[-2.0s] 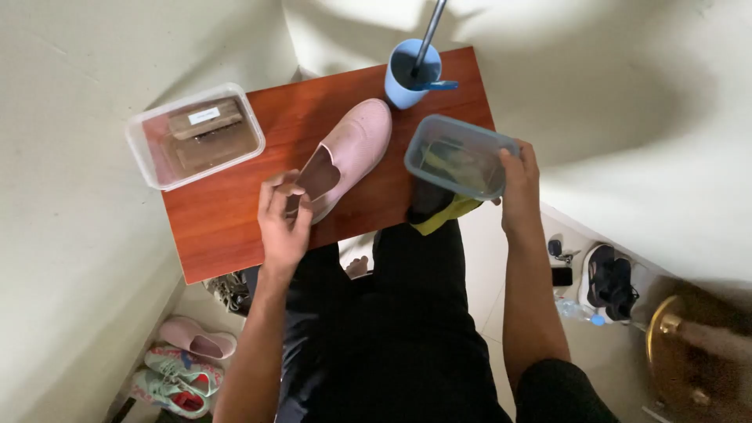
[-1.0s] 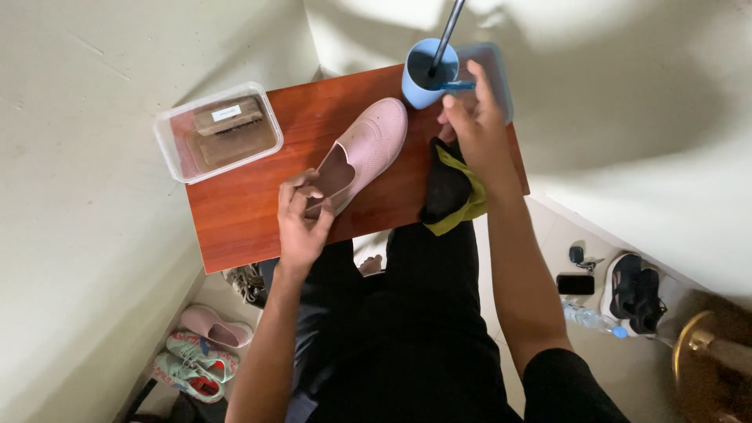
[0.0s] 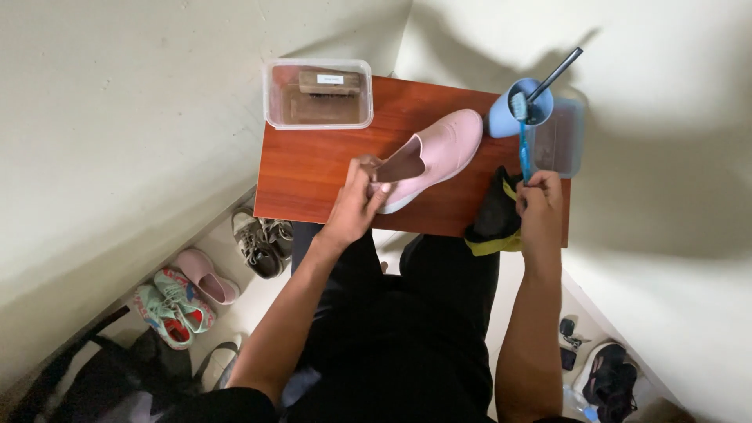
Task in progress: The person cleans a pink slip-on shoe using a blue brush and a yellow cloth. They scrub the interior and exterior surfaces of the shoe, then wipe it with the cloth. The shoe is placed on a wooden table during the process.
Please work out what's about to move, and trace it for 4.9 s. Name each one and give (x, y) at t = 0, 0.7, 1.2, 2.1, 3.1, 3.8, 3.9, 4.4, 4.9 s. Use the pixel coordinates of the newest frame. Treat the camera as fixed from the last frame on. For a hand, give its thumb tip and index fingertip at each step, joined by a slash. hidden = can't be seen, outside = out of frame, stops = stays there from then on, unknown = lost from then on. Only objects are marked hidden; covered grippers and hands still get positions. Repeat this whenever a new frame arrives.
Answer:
pink slip-on shoe: (431, 159) (433, 154) (430, 148) (429, 140) (418, 128) stops
blue toothbrush: (523, 143) (410, 208) (416, 196) (419, 191) (388, 199) (418, 171) (404, 182) (408, 178) (405, 185)
left hand: (391, 186)/(378, 182) (404, 226)/(381, 176) (398, 208)/(376, 174) (406, 203)/(387, 170) (399, 191)/(365, 158) (401, 192)/(366, 155) (401, 194)/(366, 158) (401, 193)/(371, 166) (403, 194)/(371, 166)
right hand: (526, 193)/(531, 185) (420, 228)/(424, 214) (423, 218)/(425, 203) (424, 214)/(427, 197) (403, 205)/(407, 194) (430, 177)/(434, 189) (416, 184)/(428, 199) (421, 183)/(429, 196) (417, 188)/(430, 204)

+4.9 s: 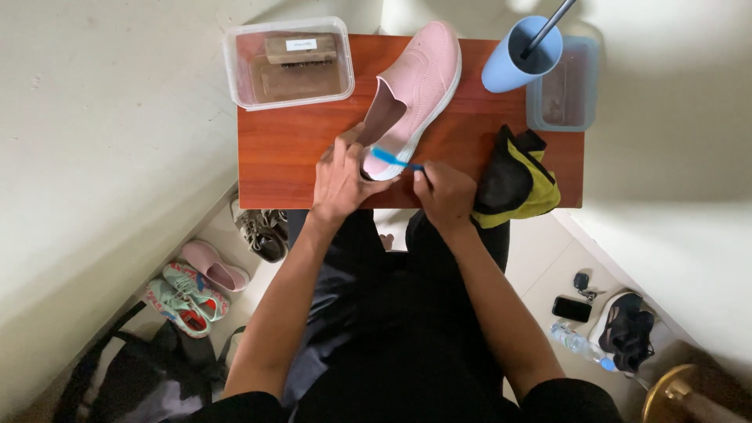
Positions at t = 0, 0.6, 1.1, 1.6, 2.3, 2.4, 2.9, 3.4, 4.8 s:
blue toothbrush: (402, 163) (402, 165) (404, 159) (402, 163) (403, 165) (404, 165) (399, 173) (405, 159) (413, 152)

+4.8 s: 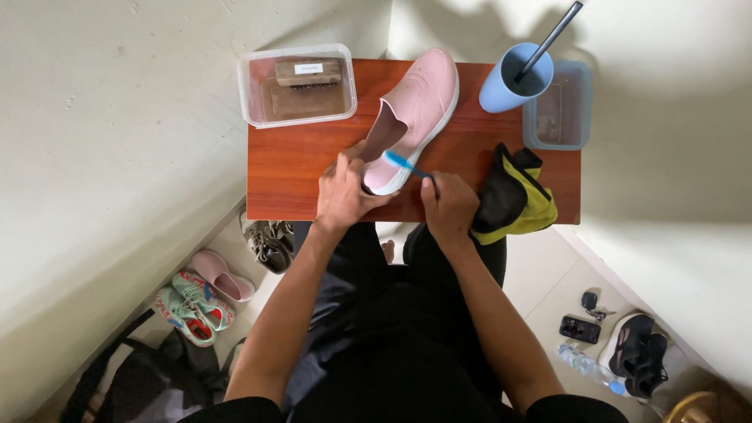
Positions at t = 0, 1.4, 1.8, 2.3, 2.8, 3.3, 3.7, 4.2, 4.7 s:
blue toothbrush: (414, 169) (409, 177) (408, 182) (404, 183) (404, 180) (405, 181) (413, 169) (419, 169) (411, 176)
right hand: (424, 176)/(430, 187) (417, 186)/(434, 199) (415, 186)/(436, 206) (409, 190)/(432, 205) (411, 186)/(429, 201) (411, 186)/(432, 205) (421, 177)/(436, 201) (427, 176)/(440, 200) (417, 181)/(437, 203)

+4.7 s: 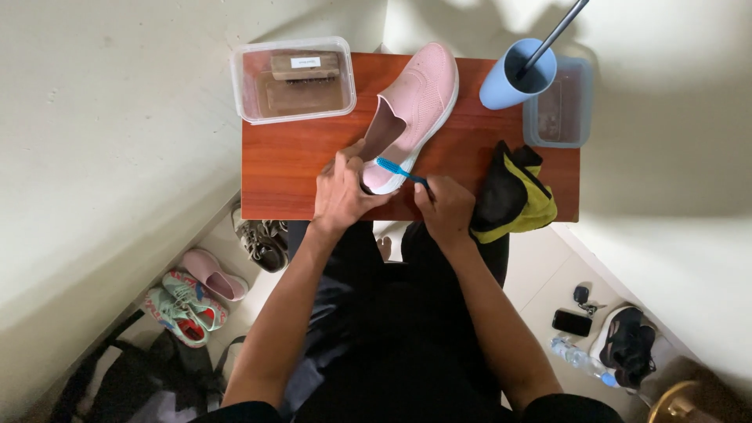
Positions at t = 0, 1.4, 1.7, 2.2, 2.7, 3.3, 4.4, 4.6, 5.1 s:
blue toothbrush: (407, 175) (418, 175) (422, 170) (417, 174) (404, 166) (401, 167) (397, 195) (391, 177) (394, 191)
right hand: (413, 181)/(434, 203) (428, 188)/(442, 211) (432, 180)/(444, 206) (426, 190)/(431, 209) (412, 186)/(421, 201) (409, 190)/(417, 202) (405, 209)/(402, 223) (396, 195)/(400, 214) (403, 204)/(405, 228)

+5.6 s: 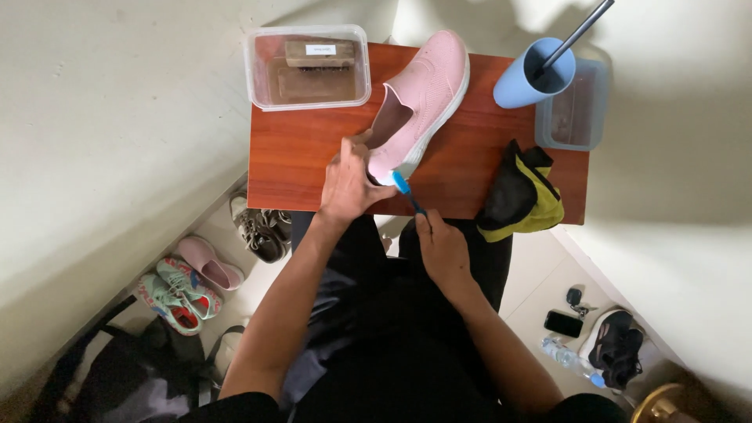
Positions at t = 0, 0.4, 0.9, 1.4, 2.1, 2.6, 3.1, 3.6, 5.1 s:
blue toothbrush: (411, 197) (410, 179) (426, 169) (439, 153) (422, 169) (428, 159) (424, 158) (410, 174) (441, 150)
right hand: (423, 210)/(422, 229) (420, 192)/(421, 210) (438, 182)/(441, 203) (451, 167)/(453, 189) (433, 183)/(438, 204) (433, 177)/(443, 185) (432, 174)/(442, 167) (420, 186)/(432, 197) (449, 168)/(453, 180)

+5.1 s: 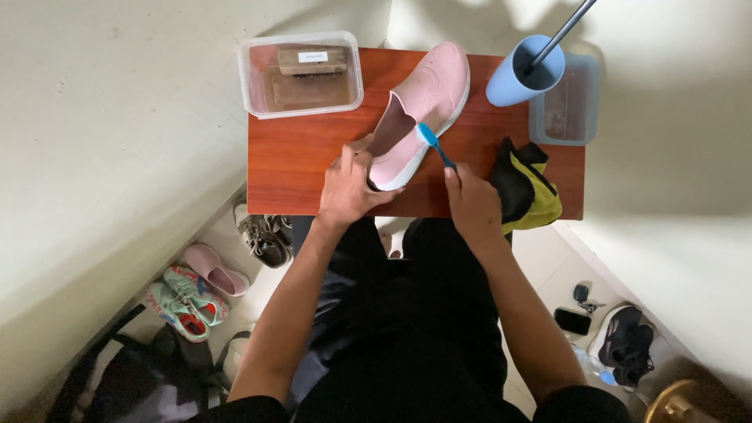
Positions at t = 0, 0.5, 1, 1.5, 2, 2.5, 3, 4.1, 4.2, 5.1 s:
blue toothbrush: (439, 150) (393, 179) (419, 167) (409, 173) (433, 149) (402, 185) (411, 162) (428, 160) (439, 148) (430, 150)
right hand: (447, 168)/(453, 180) (405, 193)/(411, 199) (428, 182)/(439, 196) (422, 181)/(429, 184) (440, 165)/(446, 166) (416, 191)/(425, 193) (420, 180)/(439, 202) (437, 169)/(453, 193) (446, 162)/(455, 177) (438, 164)/(444, 167)

